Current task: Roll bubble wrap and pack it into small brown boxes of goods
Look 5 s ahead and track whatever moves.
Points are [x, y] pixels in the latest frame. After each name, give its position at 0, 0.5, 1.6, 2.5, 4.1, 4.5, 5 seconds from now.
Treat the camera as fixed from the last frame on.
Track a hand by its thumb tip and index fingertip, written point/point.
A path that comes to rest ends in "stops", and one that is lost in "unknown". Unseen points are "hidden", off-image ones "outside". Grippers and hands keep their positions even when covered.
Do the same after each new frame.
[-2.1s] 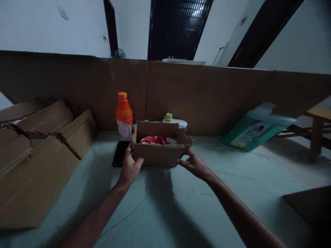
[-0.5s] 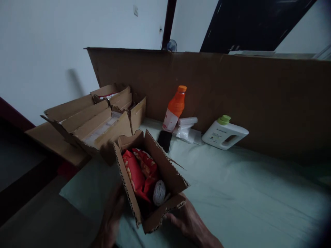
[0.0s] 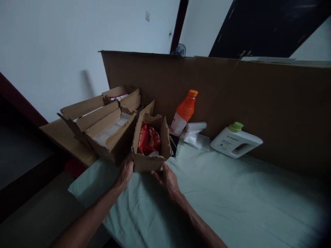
small cardboard box with red packets: [151, 143] [158, 136] [153, 122] stops
right hand: [154, 173]/[157, 165] [154, 160]/[158, 157] [142, 194]/[141, 186] unknown

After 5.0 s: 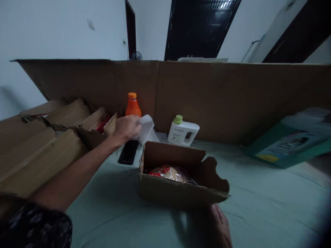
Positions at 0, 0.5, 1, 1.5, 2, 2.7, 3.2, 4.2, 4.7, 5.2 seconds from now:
bubble wrap strip: [146, 129] [92, 210] outside outside outside outside outside outside outside outside
left hand: [137, 125]/[136, 125] [67, 236]/[84, 218] outside outside outside outside outside outside outside/[141, 246] outside

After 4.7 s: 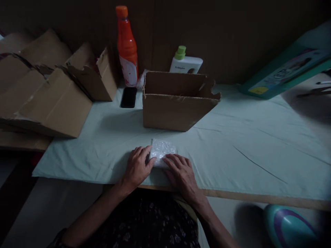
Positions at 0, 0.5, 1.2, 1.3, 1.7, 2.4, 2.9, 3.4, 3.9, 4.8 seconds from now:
cardboard box with clear snack bag: [176, 101] [176, 101] [177, 101] [178, 100] [174, 96] [181, 99] [128, 123] [106, 118] [78, 103] [67, 97]
bubble wrap strip: [162, 153] [161, 166] [214, 79] [194, 84] [149, 85] [96, 85] stops
left hand: [152, 158]/[153, 149] [154, 167]/[151, 149] [152, 111]/[156, 109] [151, 115]/[156, 111] [151, 113]/[156, 110] [158, 115]/[150, 95] [107, 126]/[100, 112] [98, 141]/[100, 134] [88, 138]/[91, 135] [96, 141]/[98, 136]
right hand: [167, 167]/[163, 159] [167, 170]/[165, 155] [228, 80]/[224, 76] [199, 78]/[191, 75] [154, 102]/[155, 104] [197, 110]/[199, 104] [157, 161]/[158, 141] [123, 144]/[128, 136] [105, 131]/[109, 119] [110, 140]/[107, 132]

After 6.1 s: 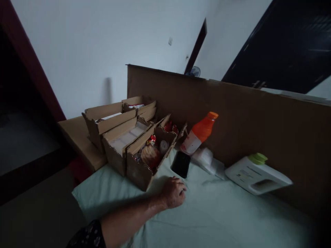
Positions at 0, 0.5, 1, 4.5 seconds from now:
left hand: [181, 194]/[185, 194] [183, 195]/[187, 193] [150, 175]/[159, 179] [110, 71]/[110, 68]

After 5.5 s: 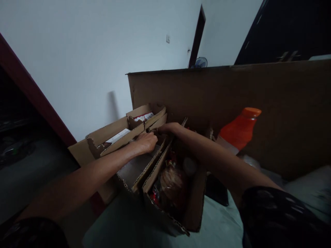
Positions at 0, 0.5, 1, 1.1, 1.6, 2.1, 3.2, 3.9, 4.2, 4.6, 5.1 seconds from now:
bubble wrap sheet: [135, 124] [149, 134] [143, 133] [142, 132] [153, 185] [149, 178] [154, 158] outside outside outside outside
bubble wrap roll: hidden [125, 146] [124, 143] [122, 143] hidden hidden [150, 146] [184, 225] outside outside outside
white folded bubble wrap bundle: hidden hidden [179, 116] [183, 111] [263, 141] [287, 184] [280, 184] stops
bubble wrap roll: hidden hidden hidden hidden hidden hidden [169, 111] [199, 198] outside [229, 228] [295, 175]
small white bubble wrap roll: hidden hidden hidden hidden hidden hidden hidden [241, 133] [279, 153] [254, 168] [254, 168]
left hand: [151, 144]/[154, 145] [149, 129]/[146, 120] [134, 120]/[133, 116] [131, 119]/[130, 116] [189, 151]/[184, 147] [181, 162]/[182, 156] [169, 120]/[165, 115] unknown

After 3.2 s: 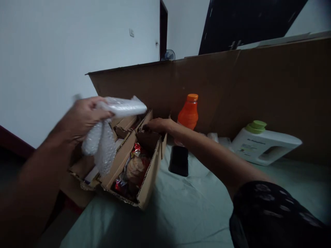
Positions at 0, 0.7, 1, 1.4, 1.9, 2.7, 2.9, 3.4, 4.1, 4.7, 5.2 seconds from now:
bubble wrap sheet: [106, 150] [142, 227] outside outside outside outside outside outside [227, 230] [232, 235] [229, 228]
bubble wrap roll: [92, 140] [125, 195] [142, 222] outside outside outside outside outside stops
bubble wrap roll: [123, 106] [151, 174] [168, 214] [179, 189] [225, 139] [226, 135] stops
small white bubble wrap roll: hidden [181, 115] [211, 125] [201, 141] stops
right hand: [147, 132]/[147, 129] [193, 113]/[192, 113] [215, 133]/[214, 133] [208, 161]/[203, 157] [242, 143]/[242, 133] outside/[242, 224] outside/[242, 232] outside [264, 245]/[256, 239] [269, 239]/[261, 236] [270, 241]/[262, 242]

